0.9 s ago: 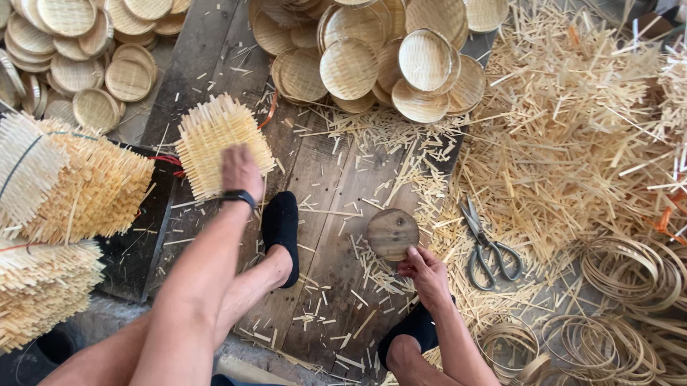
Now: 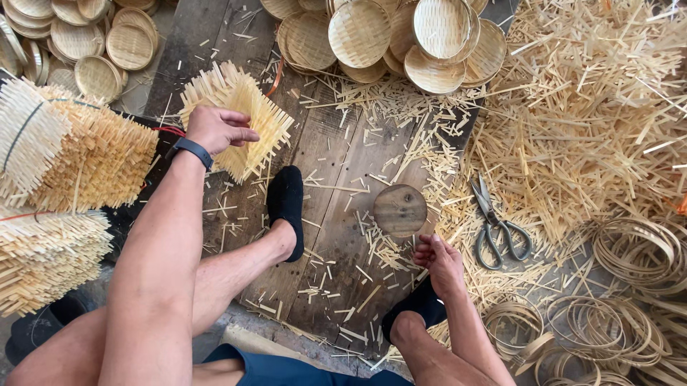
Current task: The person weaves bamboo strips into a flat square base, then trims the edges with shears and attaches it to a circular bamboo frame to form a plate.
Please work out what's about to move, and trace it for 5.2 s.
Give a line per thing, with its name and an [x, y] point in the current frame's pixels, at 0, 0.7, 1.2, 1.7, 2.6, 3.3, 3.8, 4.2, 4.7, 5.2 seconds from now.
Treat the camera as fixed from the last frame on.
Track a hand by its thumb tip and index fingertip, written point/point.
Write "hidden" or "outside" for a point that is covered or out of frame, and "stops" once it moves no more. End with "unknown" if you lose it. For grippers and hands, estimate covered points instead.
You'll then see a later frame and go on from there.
square woven bamboo mat: [251, 129] [266, 92] [409, 218] stops
thin bamboo ring frame: hidden hidden hidden hidden [586, 281] [557, 265] [520, 277] [439, 331] [410, 227] [405, 250]
coiled bamboo ring: hidden hidden hidden hidden hidden [545, 259] [541, 280] [537, 297] stops
left hand: [253, 133]/[247, 119] [280, 135]/[284, 130] [387, 225]/[375, 202] [377, 208]/[375, 200] [354, 176]/[338, 154] [350, 167]/[336, 149] [517, 249]/[517, 241] [432, 201]/[425, 261] [366, 173]/[384, 186] [403, 204]/[390, 221]
right hand: [436, 236]/[421, 238] [447, 234]/[432, 235] [429, 230]/[432, 225] [460, 229]/[467, 223] [553, 294]/[565, 280] [558, 288]/[566, 279] [548, 263]/[551, 243] [437, 277]/[437, 255] [472, 219]/[445, 220] [443, 218]/[451, 249]

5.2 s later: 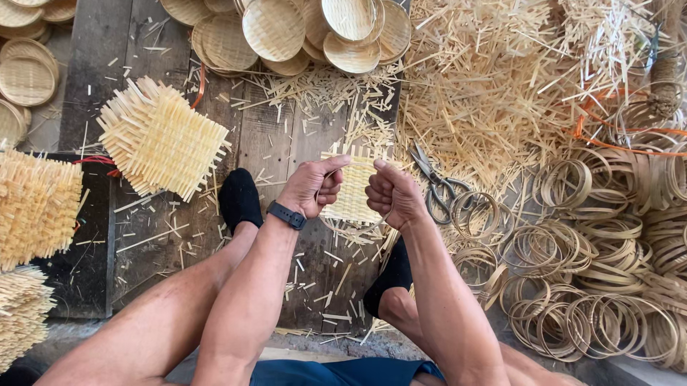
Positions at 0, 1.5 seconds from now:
left hand: [342, 158]/[334, 177] [326, 181]/[320, 178]
right hand: [380, 161]/[394, 186] [375, 189]/[379, 184]

